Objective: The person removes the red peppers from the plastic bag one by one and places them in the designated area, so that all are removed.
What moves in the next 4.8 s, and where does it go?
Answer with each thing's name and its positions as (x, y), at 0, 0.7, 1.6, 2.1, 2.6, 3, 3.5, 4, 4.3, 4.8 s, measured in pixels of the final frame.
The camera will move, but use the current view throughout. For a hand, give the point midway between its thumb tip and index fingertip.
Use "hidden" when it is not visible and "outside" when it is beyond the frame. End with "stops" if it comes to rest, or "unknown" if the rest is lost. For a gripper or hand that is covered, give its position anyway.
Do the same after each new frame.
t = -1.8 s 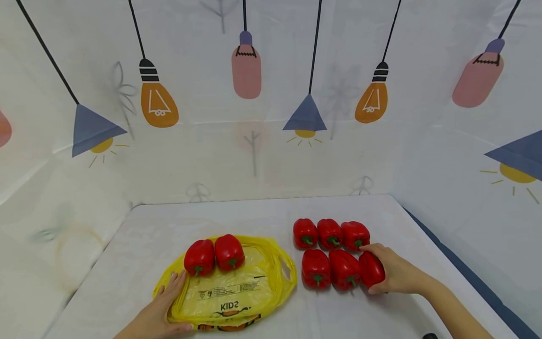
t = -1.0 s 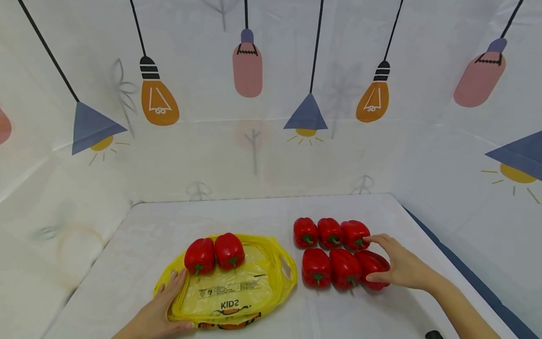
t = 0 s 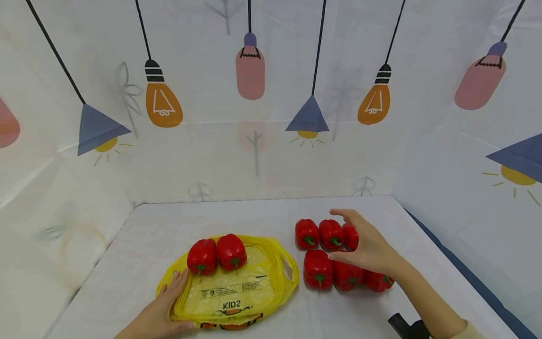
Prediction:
right hand: (332, 237) (301, 230) (274, 237) (259, 241) (243, 245) (234, 247) (218, 245) (213, 235) (213, 233) (215, 256)

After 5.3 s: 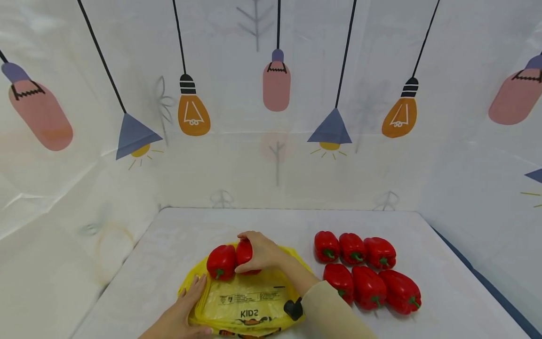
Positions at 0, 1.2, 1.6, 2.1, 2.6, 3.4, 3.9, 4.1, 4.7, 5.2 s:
red bell pepper: (248, 257) (257, 224) (268, 224) (276, 224) (297, 229) (342, 248) (362, 266) (366, 269) (366, 312) (362, 322)
right hand: (235, 256) (247, 224) (257, 223) (265, 223) (287, 228) (332, 248) (351, 266) (356, 271) (357, 320) (351, 331)

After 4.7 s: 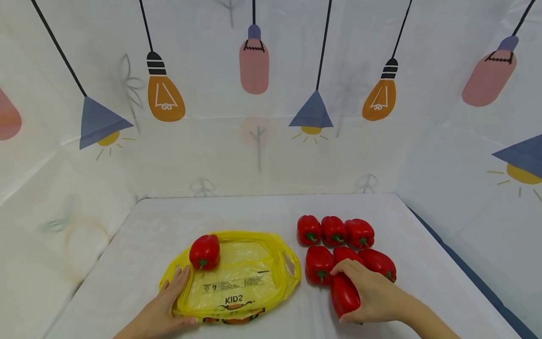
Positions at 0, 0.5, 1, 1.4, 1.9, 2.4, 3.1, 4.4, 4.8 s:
red bell pepper: (346, 296) (341, 304) (342, 301) (344, 308) stops
right hand: (338, 301) (332, 311) (335, 301) (335, 267) (323, 255) (300, 244) (270, 232) (216, 233) (201, 236)

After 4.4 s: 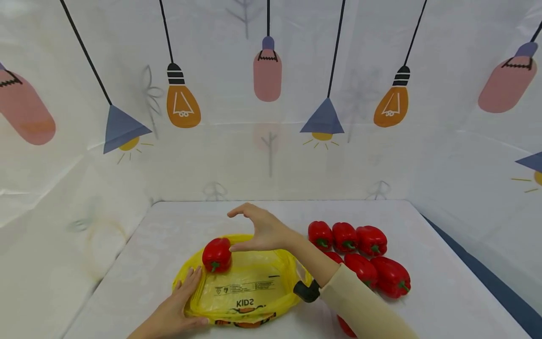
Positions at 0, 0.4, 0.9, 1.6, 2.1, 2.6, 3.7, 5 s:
red bell pepper: (217, 255) (217, 255) (217, 255) (217, 256) (216, 256) (214, 252) (224, 216) (281, 220)
right hand: (228, 235) (215, 238) (206, 242) (206, 252) (206, 254) (204, 252) (216, 217) (275, 222)

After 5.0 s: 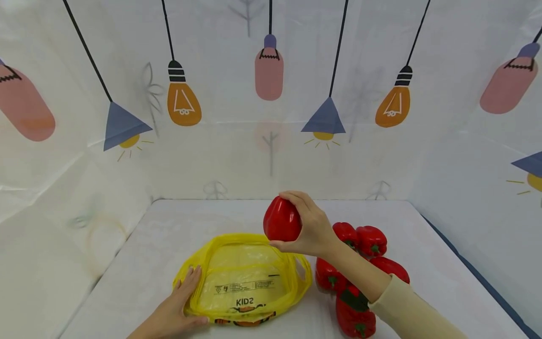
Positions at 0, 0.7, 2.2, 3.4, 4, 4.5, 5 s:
red bell pepper: (282, 219) (322, 230) (387, 269) (389, 310) stops
right hand: (276, 221) (316, 230) (380, 272) (382, 316) (381, 306) (354, 265) (325, 233)

